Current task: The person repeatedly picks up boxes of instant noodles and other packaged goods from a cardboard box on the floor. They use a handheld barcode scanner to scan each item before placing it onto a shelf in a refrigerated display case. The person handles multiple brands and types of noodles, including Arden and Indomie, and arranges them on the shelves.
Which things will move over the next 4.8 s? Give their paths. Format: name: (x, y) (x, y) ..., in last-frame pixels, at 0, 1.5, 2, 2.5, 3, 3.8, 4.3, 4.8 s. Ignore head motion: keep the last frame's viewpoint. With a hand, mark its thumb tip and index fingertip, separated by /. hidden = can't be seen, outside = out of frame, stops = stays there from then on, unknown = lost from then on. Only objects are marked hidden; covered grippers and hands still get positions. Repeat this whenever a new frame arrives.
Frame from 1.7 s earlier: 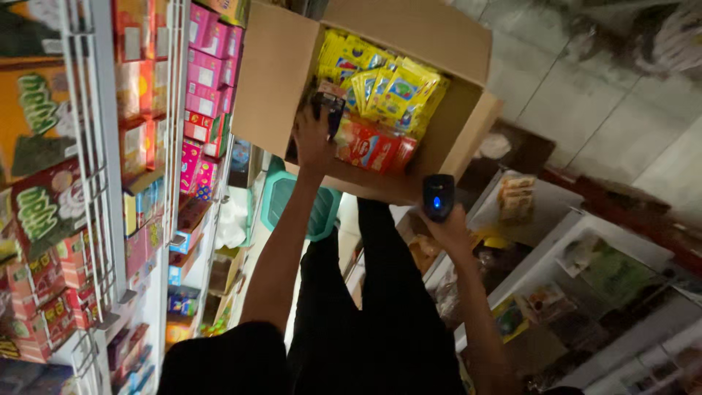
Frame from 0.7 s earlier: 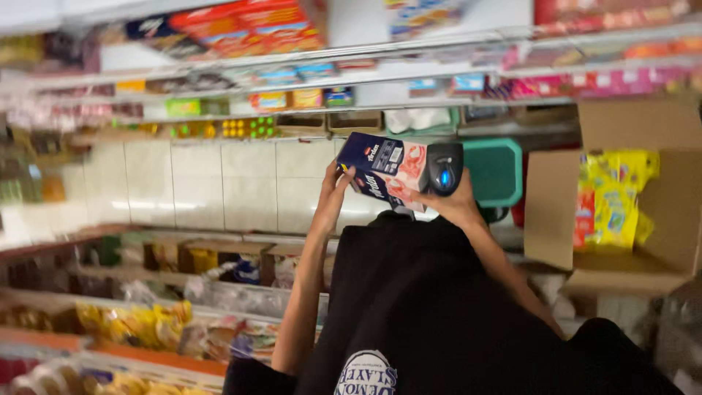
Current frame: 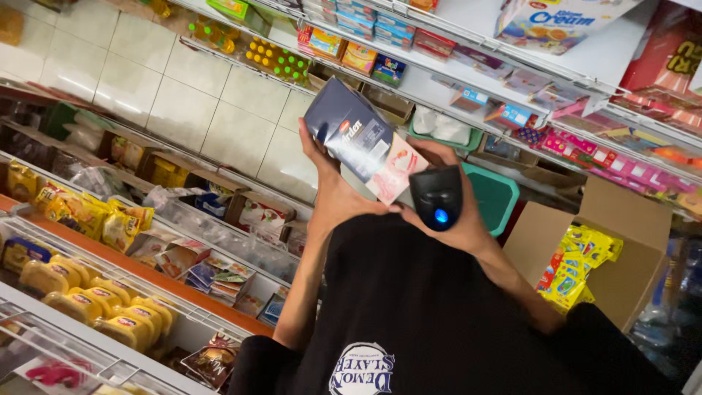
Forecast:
black barcode scanner: (437, 196) (419, 139) (404, 152) (404, 137) (375, 80) outside outside (178, 5)
navy and pink Arden box: (364, 140) (342, 180) (362, 177) (356, 148) (332, 87) outside outside outside
left hand: (399, 206)/(295, 124) (378, 235)/(267, 193) (371, 266)/(313, 153) (239, 362)/(172, 299) outside outside outside outside
right hand: (395, 208)/(415, 145) (400, 160)/(396, 143) (401, 191)/(379, 156) (401, 164)/(377, 161) (357, 114)/(346, 98) outside outside outside

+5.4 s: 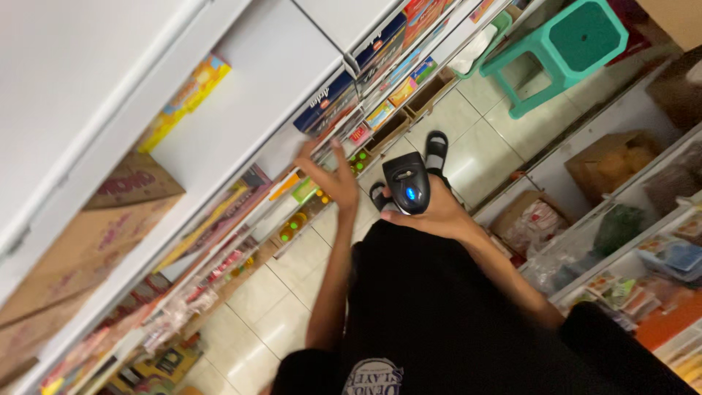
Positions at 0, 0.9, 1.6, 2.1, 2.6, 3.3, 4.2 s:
black barcode scanner: (407, 183) (599, 179) outside outside outside outside outside
left hand: (336, 142)/(315, 140) (583, 129)/(572, 136) outside outside outside outside outside
right hand: (386, 218)/(390, 194) (563, 178)/(570, 194) outside outside outside outside outside

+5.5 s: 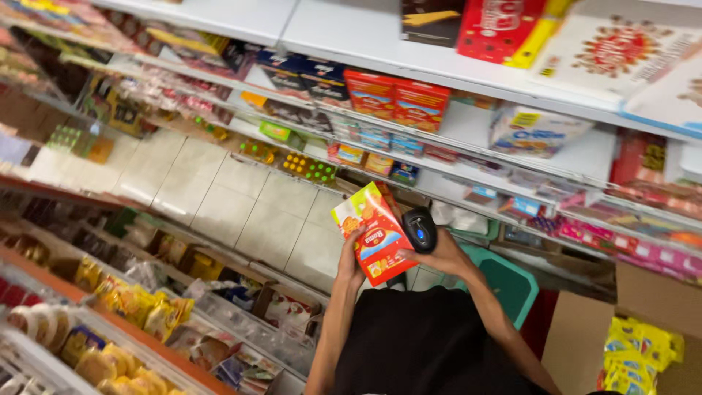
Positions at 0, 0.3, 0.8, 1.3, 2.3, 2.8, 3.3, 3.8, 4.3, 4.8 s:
black barcode scanner: (419, 229) (386, 233) (418, 208) (416, 213) (413, 252) (426, 266) (411, 263) (420, 263) (432, 265) (474, 246)
red Roma biscuit box: (374, 234) (344, 249) (368, 229) (354, 215) (359, 262) (354, 252) (346, 251) (386, 226) (405, 222) (400, 236)
left hand: (363, 227)/(373, 222) (317, 234)/(334, 229) (338, 248)/(329, 217) (354, 257)/(325, 219) (339, 285)/(369, 262) (337, 271)/(332, 235) (320, 255)/(332, 240) (381, 230)/(356, 199) (407, 240)/(381, 192) (374, 233)/(392, 222)
right hand: (404, 255)/(410, 237) (370, 266)/(373, 238) (394, 236)/(395, 206) (381, 241)/(394, 218) (387, 278)/(397, 250) (392, 281)/(405, 256) (379, 291)/(394, 263) (398, 268)/(415, 247) (409, 278)/(425, 282) (442, 252)/(455, 249)

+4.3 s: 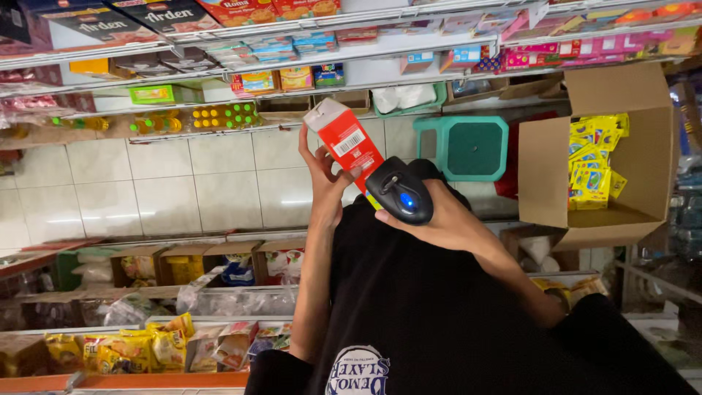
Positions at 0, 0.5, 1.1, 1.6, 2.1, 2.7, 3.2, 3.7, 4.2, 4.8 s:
black barcode scanner: (399, 192) (435, 144) (455, 109) (473, 90) (503, 39) (475, 3) (476, 30) (474, 39) (468, 40) (462, 44)
red Roma biscuit box: (349, 148) (356, 168) (401, 111) (398, 35) outside outside outside outside outside outside
left hand: (360, 169)/(305, 125) (321, 178)/(336, 152) (354, 139)/(348, 112) (357, 66)/(359, 60) outside outside outside outside outside outside
right hand: (380, 219)/(399, 212) (404, 167)/(416, 156) (424, 126)/(430, 101) (439, 104)/(444, 85) (466, 57)/(468, 46) (443, 31)/(444, 21) (450, 55)/(453, 39) (450, 64)/(453, 53) (445, 67)/(448, 59) (439, 71)/(442, 62)

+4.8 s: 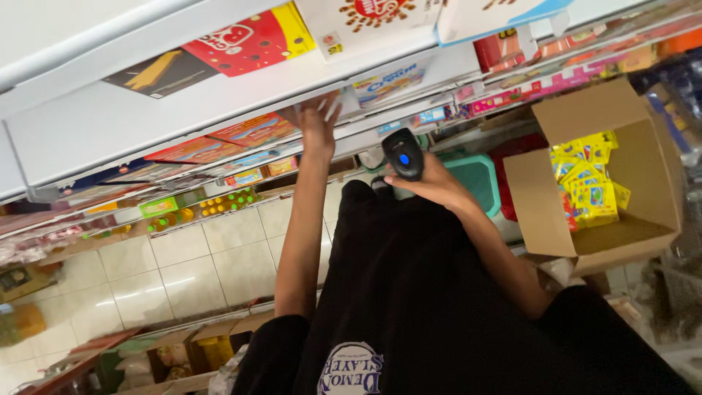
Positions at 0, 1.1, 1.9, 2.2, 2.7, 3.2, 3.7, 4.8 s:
black barcode scanner: (403, 154) (456, 224) (528, 285) (600, 262) (596, 202) (552, 202) stops
red Roma biscuit box: (313, 108) (337, 94) stops
red Roma biscuit box: (568, 211) (568, 211) (568, 211) (568, 211) (568, 211) (529, 208) (528, 209) (530, 198)
left hand: (313, 101)/(305, 93) (357, 119)/(343, 104) (509, 267)/(518, 262) (563, 250)/(569, 248) (560, 208)/(565, 188) (543, 202)/(548, 197) (552, 200)/(558, 196) (546, 199)/(547, 197)
right hand: (388, 182)/(390, 169) (428, 233)/(430, 229) (503, 281)/(514, 270) (579, 259)/(574, 258) (582, 200)/(583, 205) (540, 210)/(546, 213) (538, 215)/(549, 215) (540, 215)/(550, 218)

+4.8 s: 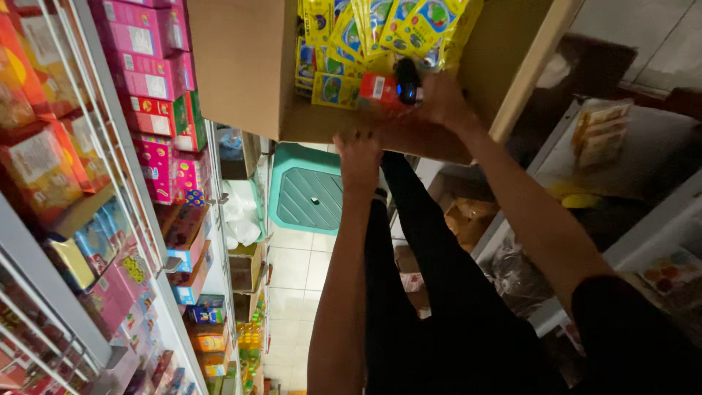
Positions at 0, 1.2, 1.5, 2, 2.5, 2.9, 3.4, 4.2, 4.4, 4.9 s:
black barcode scanner: (407, 81) outside outside outside outside outside outside outside outside outside
red Roma biscuit box: (386, 94) outside outside outside outside outside outside outside outside outside
left hand: (378, 149)/(378, 140) outside outside outside outside outside outside outside outside outside
right hand: (413, 105)/(426, 93) outside outside outside outside outside outside outside outside outside

